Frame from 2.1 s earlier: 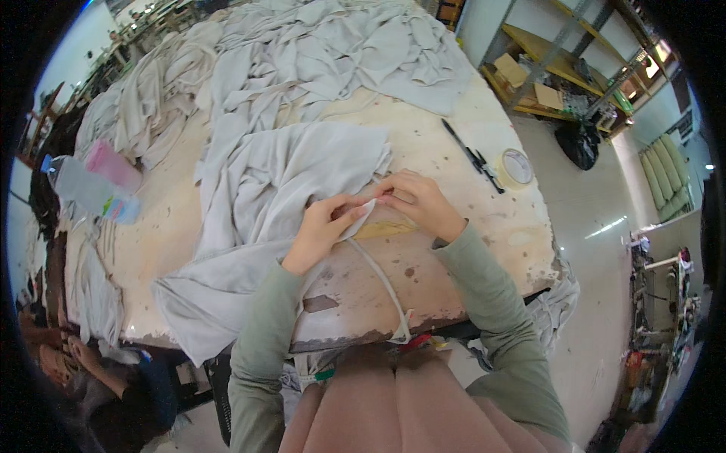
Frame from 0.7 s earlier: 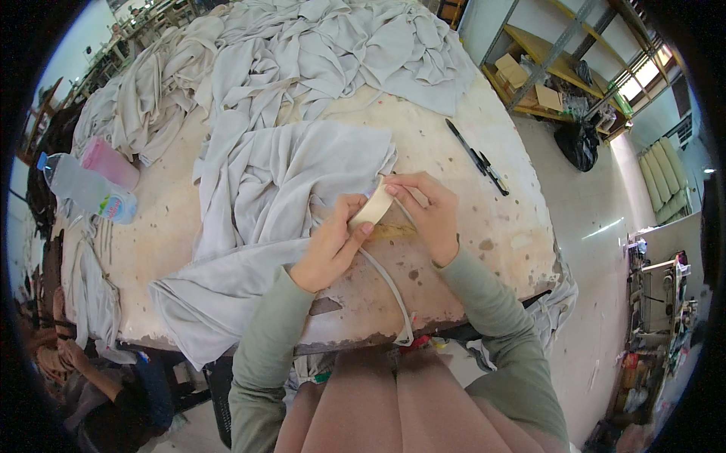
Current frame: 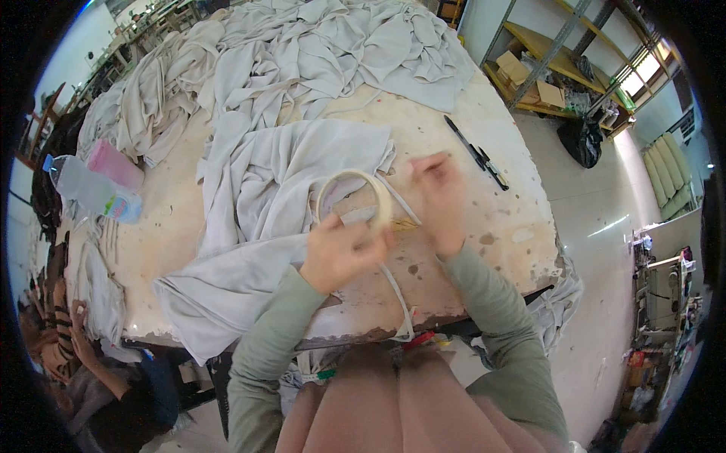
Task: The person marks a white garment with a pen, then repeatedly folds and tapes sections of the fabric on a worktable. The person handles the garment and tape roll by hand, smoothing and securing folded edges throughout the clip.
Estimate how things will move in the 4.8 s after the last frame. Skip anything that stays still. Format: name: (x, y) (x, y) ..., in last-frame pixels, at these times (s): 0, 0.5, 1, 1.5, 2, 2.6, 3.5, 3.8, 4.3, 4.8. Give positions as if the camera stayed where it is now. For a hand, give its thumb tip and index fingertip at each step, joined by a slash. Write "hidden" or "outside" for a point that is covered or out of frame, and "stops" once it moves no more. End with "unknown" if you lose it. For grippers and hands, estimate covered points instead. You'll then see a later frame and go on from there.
white garment with ties: (270, 215) (276, 213) (271, 218) (273, 216) (275, 215) (280, 229) (282, 245) (290, 244) (292, 258) (284, 237)
masking tape roll: (353, 204) (464, 140) (473, 146) stops
piece of masking tape: hidden (501, 99) (413, 154) (378, 189) (371, 204) (498, 129) (565, 133) (589, 152) hidden hidden
left hand: (380, 249)/(388, 247) (367, 212)/(364, 193) (364, 206)/(362, 197) (370, 208)/(367, 200) (368, 212)/(354, 195) (301, 230)/(292, 238) (217, 292)/(198, 288) (265, 332)/(256, 324) (251, 321)/(240, 304) (234, 296)/(222, 283)
right hand: (427, 158)/(430, 157) (466, 137)/(489, 113) (417, 166)/(424, 144) (374, 198)/(384, 181) (378, 194)/(373, 191) (498, 132)/(495, 128) (573, 139)/(572, 133) (591, 156)/(588, 153) (462, 147)/(462, 127) (231, 270)/(242, 281)

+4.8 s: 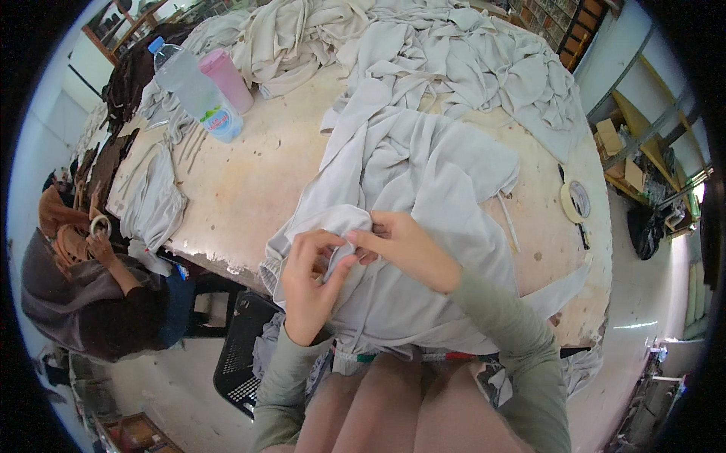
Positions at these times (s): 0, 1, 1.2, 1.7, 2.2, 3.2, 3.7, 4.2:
white garment with ties: (414, 215) (461, 218) (459, 219) (467, 238) (461, 242) (463, 243) (465, 232) (465, 232)
masking tape roll: (576, 202) (576, 202) (576, 202) (576, 202) (576, 202) (576, 202) (569, 175) (493, 211)
left hand: (340, 251)/(332, 234) (535, 276)/(537, 259) (525, 279)/(525, 264) (413, 251)/(409, 253) (365, 206)/(357, 205) (486, 219)/(485, 217) (452, 183)/(448, 165) (488, 229)/(488, 213)
right hand: (354, 225)/(351, 240) (579, 238)/(572, 239) (586, 238)/(582, 243) (624, 240)/(615, 241) (618, 250)/(610, 252) (502, 196)/(497, 189) (566, 195)/(572, 179) (511, 210)/(505, 194)

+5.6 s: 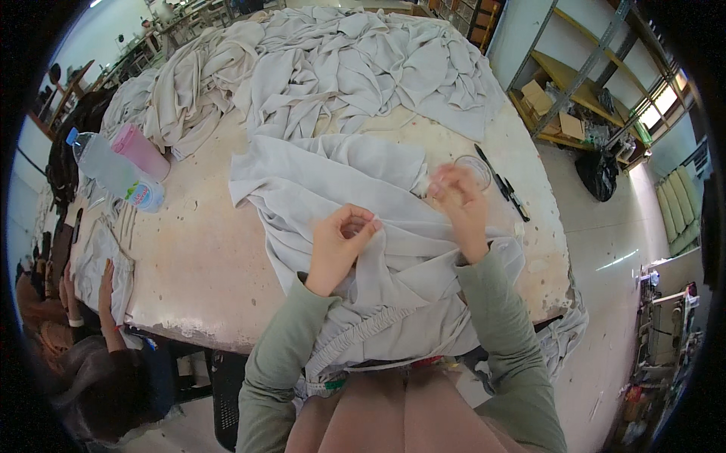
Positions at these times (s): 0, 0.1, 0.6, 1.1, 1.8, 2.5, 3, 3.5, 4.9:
white garment with ties: (369, 249) (376, 250) (381, 255) (394, 261) (376, 263) (386, 262) (420, 258) (393, 260) (355, 253)
piece of masking tape: (424, 183) (407, 208) (391, 216) hidden hidden (628, 171) (687, 185) (673, 201) (522, 246)
left hand: (374, 226)/(368, 222) (381, 228)/(377, 223) (387, 229)/(385, 223) (390, 240)/(375, 213) (358, 223)/(376, 207) (384, 241)/(383, 241) (385, 244)/(383, 237) (343, 254)/(350, 239) (382, 328)/(392, 291)
right hand: (435, 187)/(440, 170) (412, 210)/(413, 198) (402, 217)/(399, 204) (398, 218)/(394, 215) (430, 213)/(435, 208) (636, 184)/(635, 177) (691, 197)/(691, 191) (678, 211)/(679, 206) (526, 247)/(532, 232)

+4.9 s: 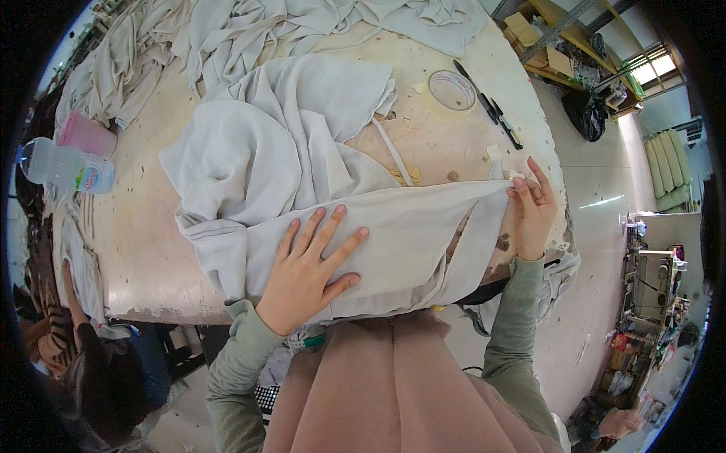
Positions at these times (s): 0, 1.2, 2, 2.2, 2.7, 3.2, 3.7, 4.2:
white garment with ties: (312, 193) (386, 217) (350, 202) (350, 202) (350, 202) (350, 202) (350, 202) (315, 181)
masking tape roll: (451, 91) (451, 91) (452, 90) (425, 109) (362, 178) (343, 163) (390, 185) (463, 108)
piece of masking tape: (514, 178) (579, 181) hidden hidden hidden hidden hidden hidden
piece of masking tape: hidden hidden hidden hidden hidden (376, 192) (395, 90) (435, 140)
left hand: (354, 278)/(361, 233) (412, 194)/(412, 190) (320, 206)/(321, 179) (350, 179)/(340, 134) (365, 221)/(360, 190) (348, 206)/(359, 194) (360, 187)/(369, 164) (401, 191)/(397, 183)
right hand: (519, 179)/(526, 162) (582, 186)/(587, 167) (447, 124)/(450, 96) (440, 129)/(434, 108) (382, 189)/(381, 166) (385, 195)/(393, 180) (405, 182)/(414, 94) (447, 144)/(447, 120)

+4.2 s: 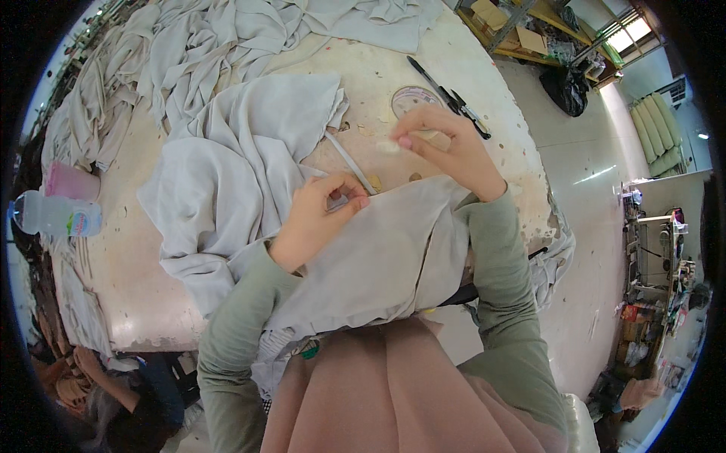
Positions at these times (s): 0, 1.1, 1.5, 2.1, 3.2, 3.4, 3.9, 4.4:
white garment with ties: (278, 204) (274, 204) (302, 223) (284, 211) (270, 219) stops
masking tape roll: (416, 104) (416, 104) (416, 104) (416, 104) (314, 310) (276, 319) (381, 369) (398, 111)
piece of masking tape: (389, 145) (368, 179) stops
left hand: (363, 202)/(359, 194) (364, 200)/(357, 197) (335, 216)/(329, 207) (252, 239)/(251, 225) (343, 353)/(334, 321) (323, 350)/(306, 331) (400, 386)/(406, 397) (275, 238)/(258, 216)
right hand: (401, 148)/(397, 123) (376, 165)/(372, 153) (389, 174)/(396, 167) (410, 151)/(414, 138) (344, 318)/(333, 304) (354, 372)/(340, 364) (458, 204)/(466, 184) (408, 136)/(421, 111)

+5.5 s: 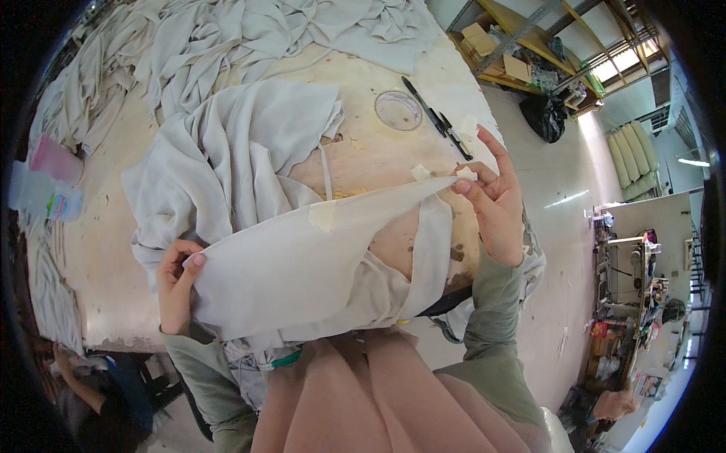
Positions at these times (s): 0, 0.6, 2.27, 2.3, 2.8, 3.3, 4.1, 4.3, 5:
white garment with ties: (284, 226) (285, 223) (232, 253) (232, 253) (230, 244) (227, 247) (252, 223) (270, 238) (245, 241)
piece of masking tape: (466, 174) hidden (206, 45) (200, 43) (125, 43) (102, 64) (520, 189) (507, 199) (443, 215)
piece of masking tape: (322, 216) (304, 187) hidden hidden hidden hidden (381, 230) (387, 237) hidden
piece of masking tape: (468, 126) (463, 71) (306, 136) (302, 142) (300, 200) (301, 202) (543, 149) (536, 158) (292, 256)
left hand: (202, 255)/(199, 255) (200, 251)/(199, 250) (206, 72)/(212, 70) (200, 67)/(207, 66) (127, 63)/(137, 59) (122, 72)/(127, 65) (280, 263)/(284, 250) (271, 255)/(271, 239) (241, 278)/(234, 258)
right hand: (458, 184)/(476, 130) (444, 113)/(472, 71) (299, 227)/(324, 134) (298, 231)/(320, 138) (305, 270)/(314, 196) (311, 272)/(326, 184) (512, 195)/(548, 157) (499, 205)/(537, 165) (310, 267)/(304, 248)

